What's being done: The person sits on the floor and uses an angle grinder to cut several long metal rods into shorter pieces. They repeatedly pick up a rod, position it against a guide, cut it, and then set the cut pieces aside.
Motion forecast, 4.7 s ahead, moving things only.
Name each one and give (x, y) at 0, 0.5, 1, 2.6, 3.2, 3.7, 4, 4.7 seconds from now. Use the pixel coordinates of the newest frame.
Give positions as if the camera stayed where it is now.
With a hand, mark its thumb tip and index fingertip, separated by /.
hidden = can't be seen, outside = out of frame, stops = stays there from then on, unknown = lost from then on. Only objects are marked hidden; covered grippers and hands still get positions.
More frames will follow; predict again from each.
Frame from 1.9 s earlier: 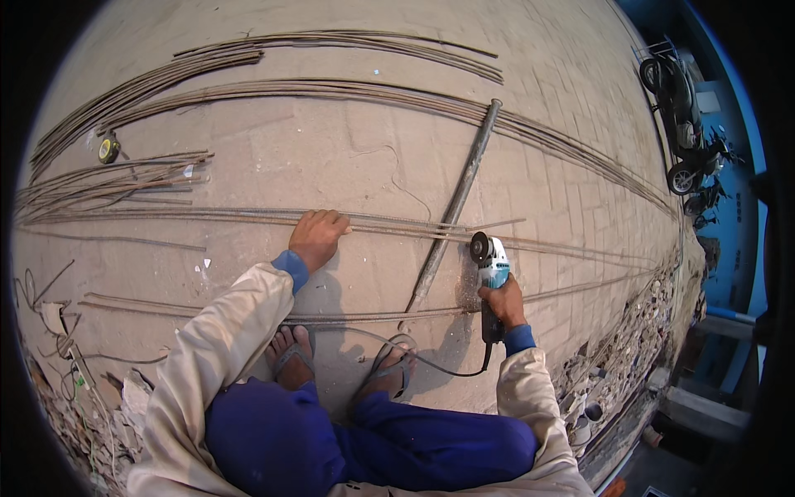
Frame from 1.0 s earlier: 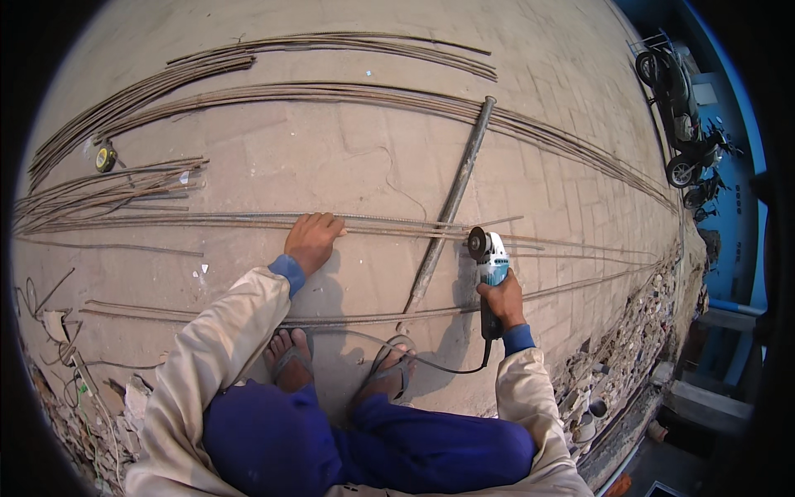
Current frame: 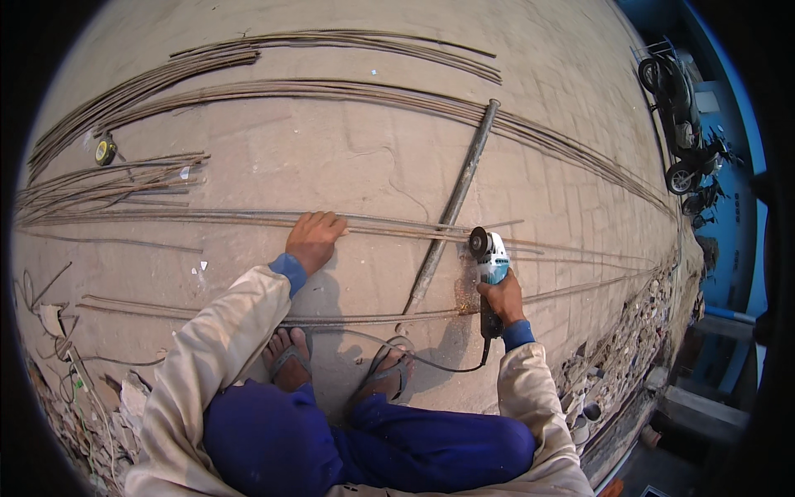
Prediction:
white and teal angle grinder: (492, 270) (494, 267) (491, 278) (524, 291) (525, 286) (535, 274) (535, 268) (534, 331)
pair of shorter rusty rods: (234, 219) (229, 220) (233, 217) (115, 279) (93, 284) (78, 294) (67, 275) (255, 275)
left hand: (342, 232)/(340, 225) (343, 234)/(341, 227) (343, 233)/(342, 226) (347, 279)/(336, 276) (250, 261)/(242, 259) (188, 281)/(181, 277) (101, 262)/(99, 257) (409, 247)/(412, 240)
right hand: (481, 286)/(498, 274) (482, 282)/(498, 271) (481, 291)/(497, 278) (509, 301)/(505, 297) (512, 296)/(506, 297) (517, 294)/(510, 294) (520, 293)/(512, 292) (531, 325)/(526, 326)

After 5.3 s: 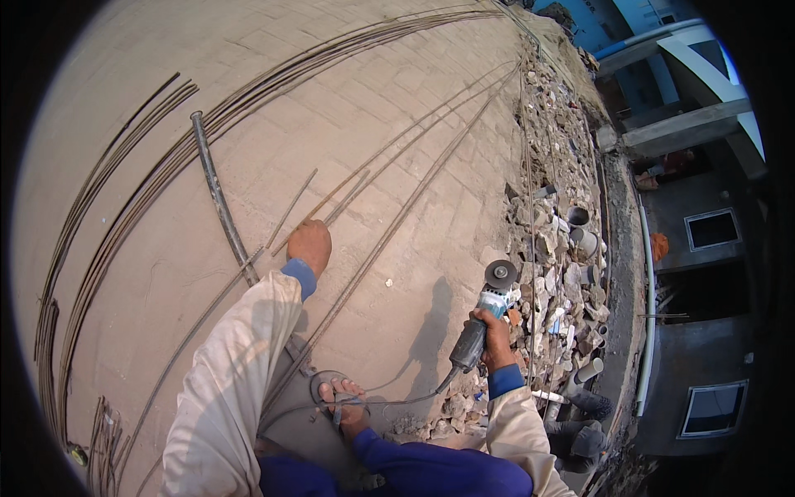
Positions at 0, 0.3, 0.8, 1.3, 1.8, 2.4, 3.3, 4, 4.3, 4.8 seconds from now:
white and teal angle grinder: (487, 313) (488, 307) (486, 310) (493, 319) (485, 318) (446, 260) (422, 234) (360, 205) (366, 199) (374, 201)
pair of long rusty rods: (410, 137) (410, 137) (410, 137) (410, 137) (424, 134) (307, 257) (241, 335) (208, 397) (216, 383) (213, 384)
short rebar offcut: (342, 205) (342, 205) (342, 204) (282, 240) stops
left hand: (317, 235)/(313, 232) (320, 231)/(316, 228) (312, 226)/(309, 225) (312, 216)/(305, 210) (329, 231)/(323, 231) (198, 413)/(194, 407) (236, 341)/(236, 341) (209, 400)/(204, 400) (216, 388)/(212, 387) (215, 388)/(212, 386)
right hand: (479, 312)/(473, 312) (477, 308)/(474, 310) (478, 310)/(473, 311) (485, 319)/(480, 322) (476, 318)/(473, 318) (434, 262)/(432, 264) (411, 232)/(409, 238) (353, 221)/(350, 222) (361, 216)/(357, 219) (370, 219)/(363, 221)

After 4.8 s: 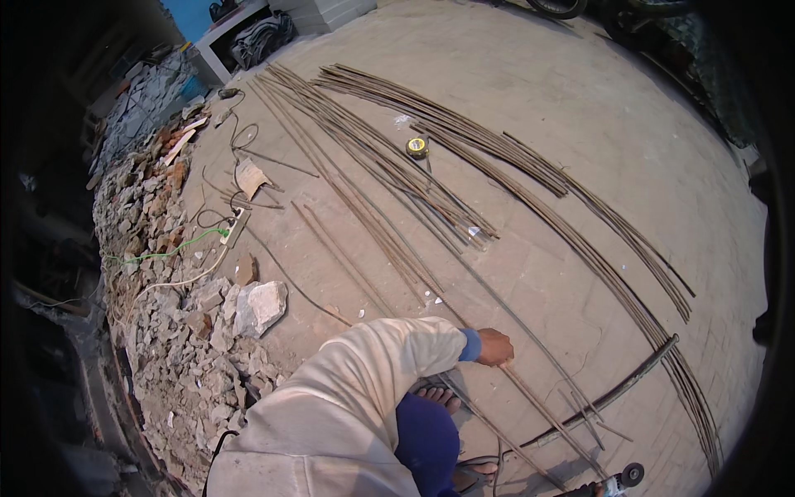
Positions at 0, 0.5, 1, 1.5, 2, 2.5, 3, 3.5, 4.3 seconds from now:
white and teal angle grinder: (612, 485) (610, 491) (615, 488) (616, 493) outside outside (612, 494) (613, 494) (619, 486)
pair of long rusty rods: (507, 368) (489, 328) (460, 317) (456, 304) (478, 322) (472, 326) (473, 321) (471, 318) (463, 319)
left hand: (500, 367)/(499, 362) (450, 285)/(448, 284) (383, 229)/(387, 227) (394, 225)/(396, 228) (414, 245)/(420, 244) (493, 344)/(493, 341) (493, 346)/(495, 341) (490, 346)/(490, 339) (506, 375)/(504, 373)
right hand: (603, 485)/(596, 479) (597, 493)/(592, 487) (597, 495)/(592, 490) (599, 496)/(592, 491) outside (597, 496)/(589, 492) stops

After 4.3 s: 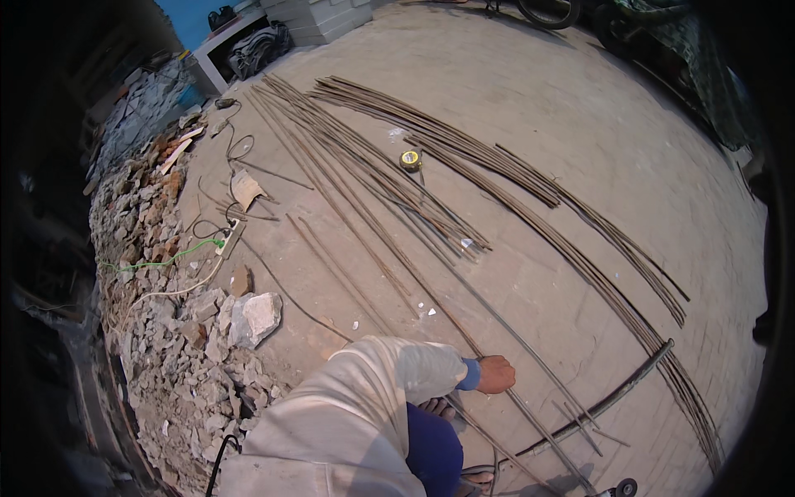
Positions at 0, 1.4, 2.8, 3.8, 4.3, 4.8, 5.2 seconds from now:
white and teal angle grinder: (617, 491) outside outside (558, 489) (561, 485) stops
pair of long rusty rods: (457, 331) (468, 330) (499, 361) (492, 349) (490, 349) (486, 348) (482, 345)
left hand: (500, 385)/(498, 383) (435, 303)/(445, 298) (553, 419)/(568, 409) (536, 413)/(547, 407) (533, 413)/(548, 406) (539, 416)/(540, 408) (541, 416)/(540, 410)
right hand: outside/(588, 495) outside outside (546, 490)/(559, 491) (549, 487)/(563, 490) stops

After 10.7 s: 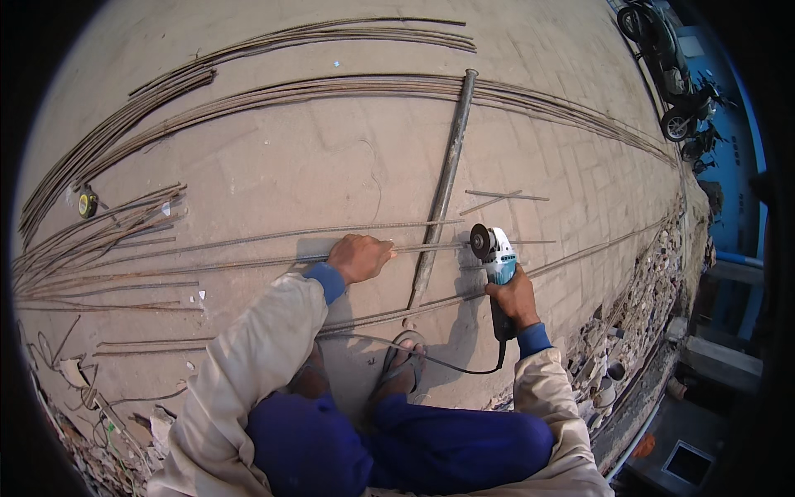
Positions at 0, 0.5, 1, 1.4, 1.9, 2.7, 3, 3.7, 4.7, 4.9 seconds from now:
white and teal angle grinder: (499, 270) (496, 270) (495, 275) (492, 282) (497, 292) (515, 325) (512, 337) (507, 340) (517, 339) hidden
pair of long rusty rods: (261, 261) (262, 262) (263, 260) (261, 260) (224, 259) (224, 259) (224, 259) (224, 259) (224, 259) (200, 264)
left hand: (392, 256)/(386, 251) (392, 256)/(388, 247) (394, 256)/(389, 249) (392, 256)/(388, 247) (437, 334)/(436, 315) (357, 316)/(360, 298) (281, 297)/(285, 290) (267, 293)/(271, 286) (250, 293)/(254, 288) (251, 301)/(257, 295)
right hand: (488, 288)/(506, 272) (487, 288)/(505, 273) (484, 292)/(503, 276) (483, 298)/(497, 285) (481, 280)/(478, 281) (517, 311)/(505, 309) (523, 324)/(507, 321) (498, 336)/(496, 353) (435, 274)/(444, 258) (384, 262)/(384, 239)

